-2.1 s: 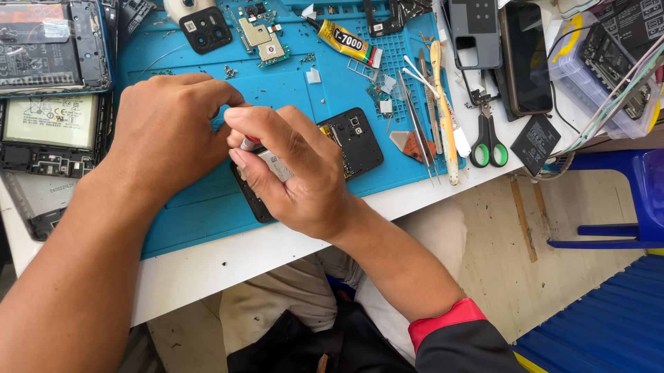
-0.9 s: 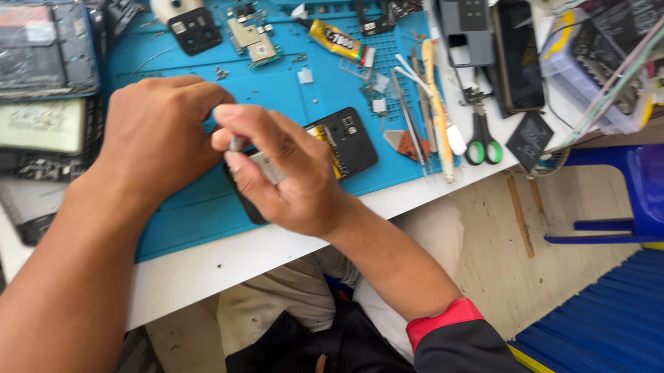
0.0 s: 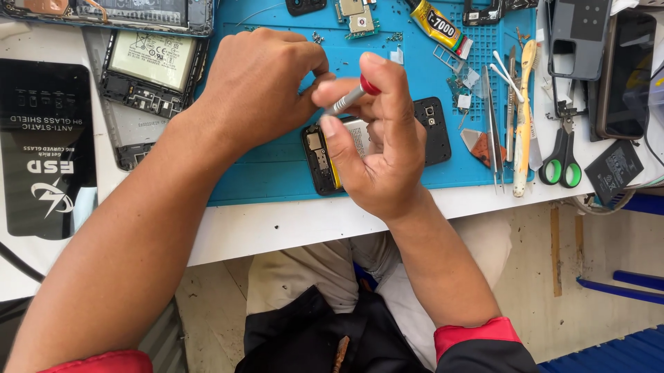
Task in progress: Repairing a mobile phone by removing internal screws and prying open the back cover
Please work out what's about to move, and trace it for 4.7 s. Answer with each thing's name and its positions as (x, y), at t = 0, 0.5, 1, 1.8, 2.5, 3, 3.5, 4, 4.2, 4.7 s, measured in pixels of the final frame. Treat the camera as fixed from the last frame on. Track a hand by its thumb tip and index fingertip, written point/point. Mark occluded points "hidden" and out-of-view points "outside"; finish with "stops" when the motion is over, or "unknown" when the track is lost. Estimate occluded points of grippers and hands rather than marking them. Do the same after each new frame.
silver precision screwdriver with red cap: (345, 102) (346, 101) (352, 101) (354, 99) (354, 101) (364, 97) (402, 85) (392, 89) (394, 89) (364, 98)
left hand: (353, 86)/(317, 82) (328, 81)/(314, 85) (326, 76)/(309, 79) (328, 81)/(314, 81) (324, 74)/(303, 79) (322, 70)/(303, 76) (321, 113)/(329, 118) (322, 46)/(310, 52) (323, 43)/(313, 43) (318, 47)/(309, 53)
right hand: (331, 120)/(371, 61) (324, 122)/(369, 61) (330, 115)/(375, 63) (339, 118)/(389, 53) (329, 120)/(383, 58) (343, 116)/(401, 55) (378, 94)/(468, 42) (371, 97)/(455, 46) (374, 96)/(457, 46) (350, 114)/(405, 51)

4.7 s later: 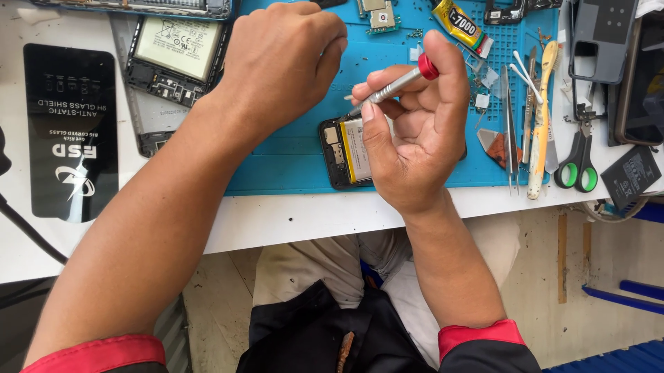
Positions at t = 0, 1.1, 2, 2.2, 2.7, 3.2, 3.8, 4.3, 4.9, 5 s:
left hand: (341, 39)/(331, 44) (343, 54)/(343, 57) (344, 56)/(342, 59) (347, 57)/(342, 58) (349, 59)/(342, 59) (349, 62)/(342, 62) (348, 63)/(342, 67) stops
right hand: (372, 106)/(432, 42) (357, 109)/(395, 57) (373, 104)/(411, 46) (370, 101)/(407, 50) (385, 103)/(414, 46) (383, 104)/(414, 46) (383, 106)/(414, 48) (371, 101)/(409, 54) (380, 97)/(414, 49) (389, 104)/(419, 47)

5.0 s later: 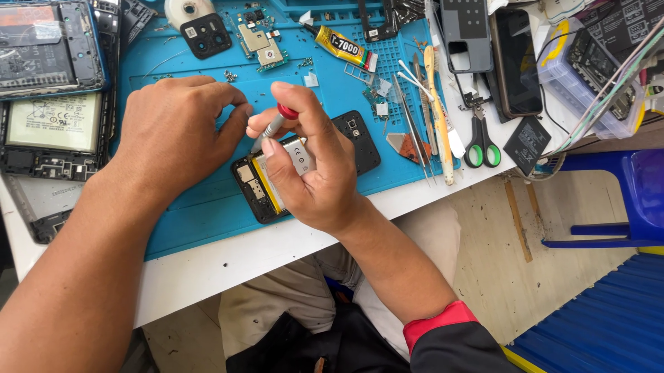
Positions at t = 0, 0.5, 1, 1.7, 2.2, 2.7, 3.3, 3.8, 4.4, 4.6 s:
left hand: (244, 107)/(238, 111) (237, 107)/(235, 111) (216, 151)/(207, 157) (232, 164)/(241, 163) (227, 164)/(239, 165) stops
right hand: (272, 142)/(279, 89) (267, 141)/(277, 86) (267, 137)/(281, 83) (245, 147)/(271, 89) (251, 146)/(277, 86) (252, 144)/(284, 85) (266, 146)/(293, 82) (265, 146)/(286, 87) (254, 147)/(270, 100) (252, 149)/(277, 96)

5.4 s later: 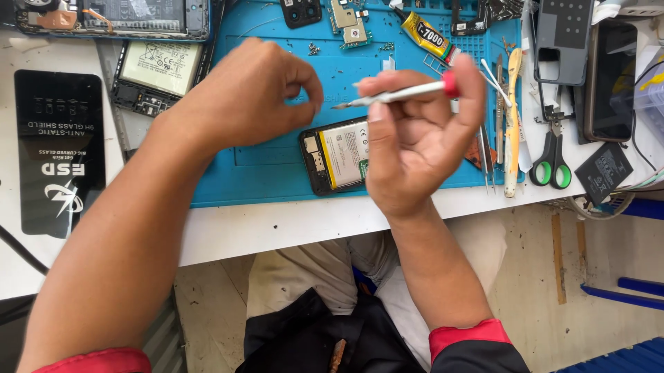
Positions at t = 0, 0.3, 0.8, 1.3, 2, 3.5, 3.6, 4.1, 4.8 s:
silver precision screwdriver with red cap: (396, 95) (405, 96) (412, 95) (422, 94) (419, 94) (471, 152) (472, 155) (474, 147) (483, 129)
black smartphone with exposed battery: (368, 148) (368, 148) (368, 148) (368, 148) (368, 148) (375, 148) (378, 149) (377, 146) (390, 172)
left hand: (300, 107)/(313, 116) (313, 49)/(313, 51) (272, 59)/(285, 51) (313, 81)/(335, 49) (334, 88)/(327, 84) (371, 191)/(364, 117) (370, 191)/(366, 118) (375, 189)/(370, 114) (383, 203)/(389, 170)
right hand: (383, 105)/(458, 61) (388, 107)/(463, 65) (394, 107)/(473, 62) (402, 107)/(480, 64) (402, 109)/(487, 55) (464, 162)/(474, 131) (460, 162)/(469, 130) (479, 166)/(490, 128) (462, 175)/(455, 173)

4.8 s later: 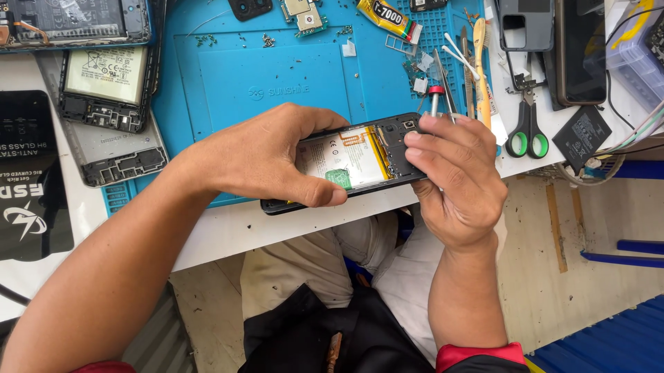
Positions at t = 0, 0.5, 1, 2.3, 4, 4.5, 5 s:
black smartphone with exposed battery: (348, 162) (391, 63) (380, 76) (323, 56) (359, 42) (362, 33) (346, 54)
left hand: (339, 194)/(349, 159) (336, 153)/(371, 114) (350, 115)/(352, 115) (325, 100)/(324, 86) (333, 117)/(334, 120) (333, 106)/(330, 100) (344, 110)/(338, 92)
right hand: (420, 157)/(412, 156) (417, 160)/(430, 139) (349, 183)/(376, 161) outside unknown

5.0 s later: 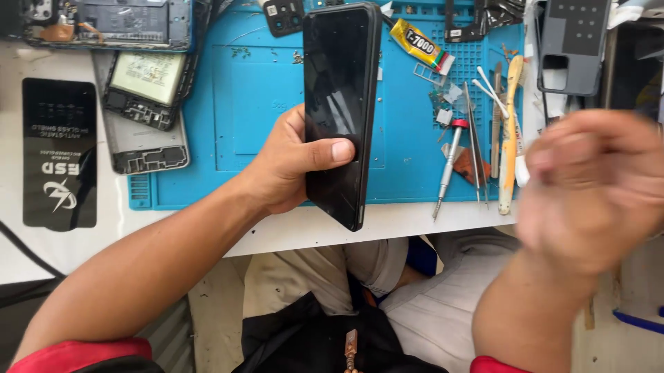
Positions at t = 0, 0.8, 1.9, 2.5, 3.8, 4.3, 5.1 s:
black smartphone with exposed battery: (339, 112) (343, 124) (347, 128) (350, 129) (357, 136) stops
left hand: (349, 148)/(349, 126) (351, 162)/(355, 138) (354, 169)/(356, 139) (356, 169)/(357, 137) (361, 179)/(365, 144) (358, 169)/(357, 142) (358, 173)/(358, 143)
right hand: (589, 136)/(587, 130) (395, 177)/(391, 170) (384, 184)/(379, 173) (381, 181)/(381, 175) (382, 177)/(385, 167) (377, 173)/(380, 178) (381, 179)/(381, 186)

